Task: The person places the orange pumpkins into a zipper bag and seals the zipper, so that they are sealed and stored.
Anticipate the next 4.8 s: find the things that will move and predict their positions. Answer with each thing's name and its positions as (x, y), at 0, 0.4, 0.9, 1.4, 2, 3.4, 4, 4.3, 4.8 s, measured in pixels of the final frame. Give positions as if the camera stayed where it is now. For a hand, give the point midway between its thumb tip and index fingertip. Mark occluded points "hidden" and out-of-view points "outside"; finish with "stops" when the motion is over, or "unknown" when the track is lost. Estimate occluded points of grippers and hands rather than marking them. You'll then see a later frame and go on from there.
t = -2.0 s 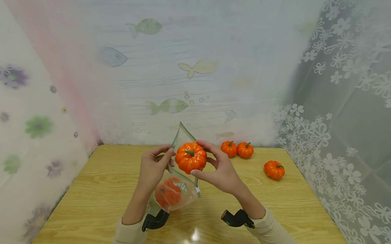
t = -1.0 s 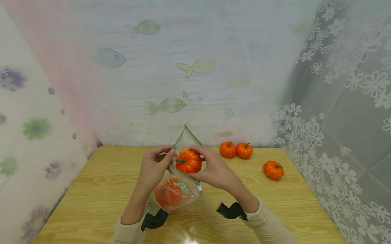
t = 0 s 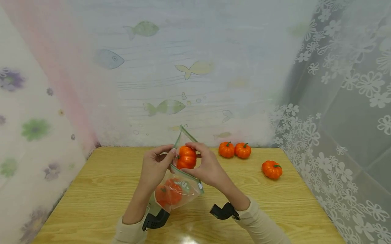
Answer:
clear zipper bag with green seal: (180, 178) (179, 175) (178, 167) (174, 159) (163, 164) (158, 162) (169, 162) (170, 163) (172, 164)
small orange pumpkin: (168, 194) (164, 197) (163, 193) (165, 184) (159, 190) (144, 188) (158, 190) stops
small orange pumpkin: (186, 158) (179, 190) (179, 181) (178, 170) (168, 173) (158, 178) (171, 178) stops
small orange pumpkin: (272, 169) (272, 169) (272, 169) (272, 169) (272, 169) (271, 168) (271, 166) (264, 163) (252, 162)
left hand: (175, 149) (172, 148) (166, 143) (157, 134) (145, 138) (142, 135) (153, 136) (155, 136) (159, 137)
right hand: (182, 157) (181, 159) (204, 147) (235, 159) (275, 171) (274, 169) (273, 167) (265, 166) (254, 165)

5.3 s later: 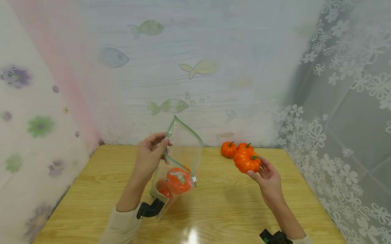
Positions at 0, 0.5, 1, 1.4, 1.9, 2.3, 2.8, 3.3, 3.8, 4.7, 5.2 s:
clear zipper bag with green seal: (178, 165) (184, 165) (188, 166) (188, 168) (185, 171) (187, 175) stops
small orange pumpkin: (164, 188) (167, 188) (169, 188) (169, 188) (167, 189) (169, 191) (171, 189) (170, 188) (171, 191) hidden hidden
small orange pumpkin: (179, 180) (182, 182) (185, 182) (185, 184) (183, 185) (186, 187) (187, 186) (187, 185) (188, 187) (187, 190) (187, 191)
small orange pumpkin: (247, 161) (247, 149) (239, 142) (216, 145) (200, 149) (198, 154) (196, 154) (195, 155) (196, 159) (190, 161) (187, 162)
left hand: (169, 138) (175, 139) (180, 140) (182, 141) (182, 143) (184, 144) stops
right hand: (251, 163) (250, 152) (244, 143) (221, 146) (204, 149) (200, 154) (195, 154) (194, 155) (193, 159) (187, 160) (187, 162)

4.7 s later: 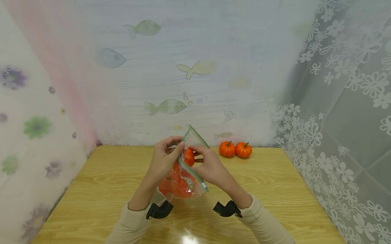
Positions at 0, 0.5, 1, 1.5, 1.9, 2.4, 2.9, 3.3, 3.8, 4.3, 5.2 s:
clear zipper bag with green seal: (185, 173) (183, 173) (180, 170) (172, 161) (169, 163) (164, 163) (163, 160) (163, 163) (164, 166) stops
small orange pumpkin: (183, 186) (183, 187) (181, 187) (173, 180) (171, 181) (170, 179) (167, 177) (169, 179) (170, 182) stops
small orange pumpkin: (187, 158) (184, 159) (169, 168) (164, 164) (160, 167) (156, 167) (154, 164) (155, 167) stops
left hand: (183, 143) (182, 142) (176, 141) (163, 133) (154, 136) (149, 137) (147, 135) (146, 138) (149, 139) stops
right hand: (184, 157) (184, 159) (189, 154) (218, 150) (230, 161) (240, 158) (246, 150) (244, 149) (244, 150) (245, 151) (239, 150)

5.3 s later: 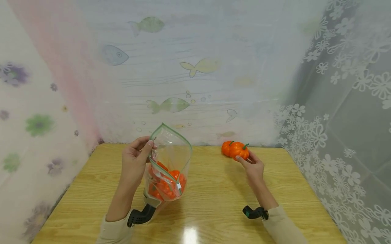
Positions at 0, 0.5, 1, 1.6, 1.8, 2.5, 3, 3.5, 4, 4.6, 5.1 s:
clear zipper bag with green seal: (167, 167) (167, 168) (171, 169) (173, 171) (172, 170) (174, 181) (178, 189) (181, 192) (180, 191) (179, 191) (174, 182)
small orange pumpkin: (174, 184) (174, 184) (176, 187) (175, 189) (174, 188) (178, 199) hidden hidden hidden hidden hidden
small orange pumpkin: (159, 171) (158, 170) (158, 172) (161, 173) (160, 171) (164, 180) hidden hidden hidden hidden hidden
small orange pumpkin: (239, 152) (225, 161) (219, 158) (204, 147) (195, 146) (189, 160) (193, 175) (195, 179) (190, 177) (189, 178) (182, 168)
left hand: (153, 141) (152, 140) (160, 141) (165, 142) (164, 141) (167, 146) (172, 153) (176, 155) (176, 155) (175, 154) (173, 147)
right hand: (240, 152) (228, 162) (223, 160) (209, 148) (200, 147) (192, 159) (190, 172) (189, 177) (184, 175) (183, 175) (178, 165)

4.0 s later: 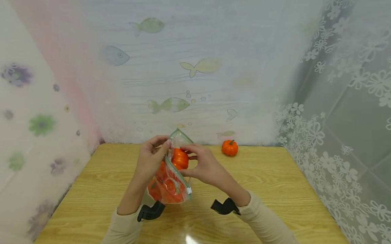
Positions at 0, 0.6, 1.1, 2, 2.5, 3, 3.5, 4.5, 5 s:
clear zipper bag with green seal: (171, 174) (171, 173) (167, 166) (169, 166) (167, 165) (169, 166) (166, 165) (164, 166) (168, 176)
small orange pumpkin: (179, 160) (178, 161) (174, 153) (172, 154) (166, 158) (162, 161) (160, 161) (159, 161) (162, 170)
left hand: (170, 141) (170, 141) (168, 135) (170, 134) (167, 134) (163, 135) (158, 136) (154, 137) (157, 146)
right hand: (177, 161) (176, 160) (172, 151) (169, 153) (175, 148) (213, 143) (229, 150) stops

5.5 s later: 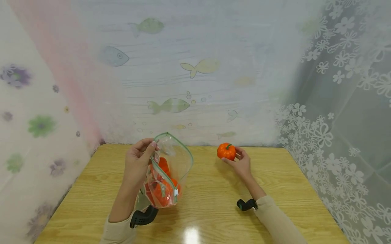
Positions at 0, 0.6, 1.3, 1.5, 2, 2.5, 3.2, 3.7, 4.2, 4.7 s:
clear zipper bag with green seal: (166, 172) (166, 174) (165, 170) (165, 170) (163, 168) (162, 165) (162, 167) (160, 167) (160, 168) (158, 170)
small orange pumpkin: (160, 167) (160, 168) (159, 164) (159, 164) (158, 163) (157, 159) (156, 162) (156, 161) hidden hidden
small orange pumpkin: (227, 152) (224, 154) (218, 155) (216, 157) (209, 159) (197, 157) (187, 155) (177, 150) (168, 151) (162, 155)
right hand: (227, 152) (224, 155) (220, 157) (219, 159) (214, 161) (206, 162) (198, 158) (189, 152) (178, 153) (169, 156)

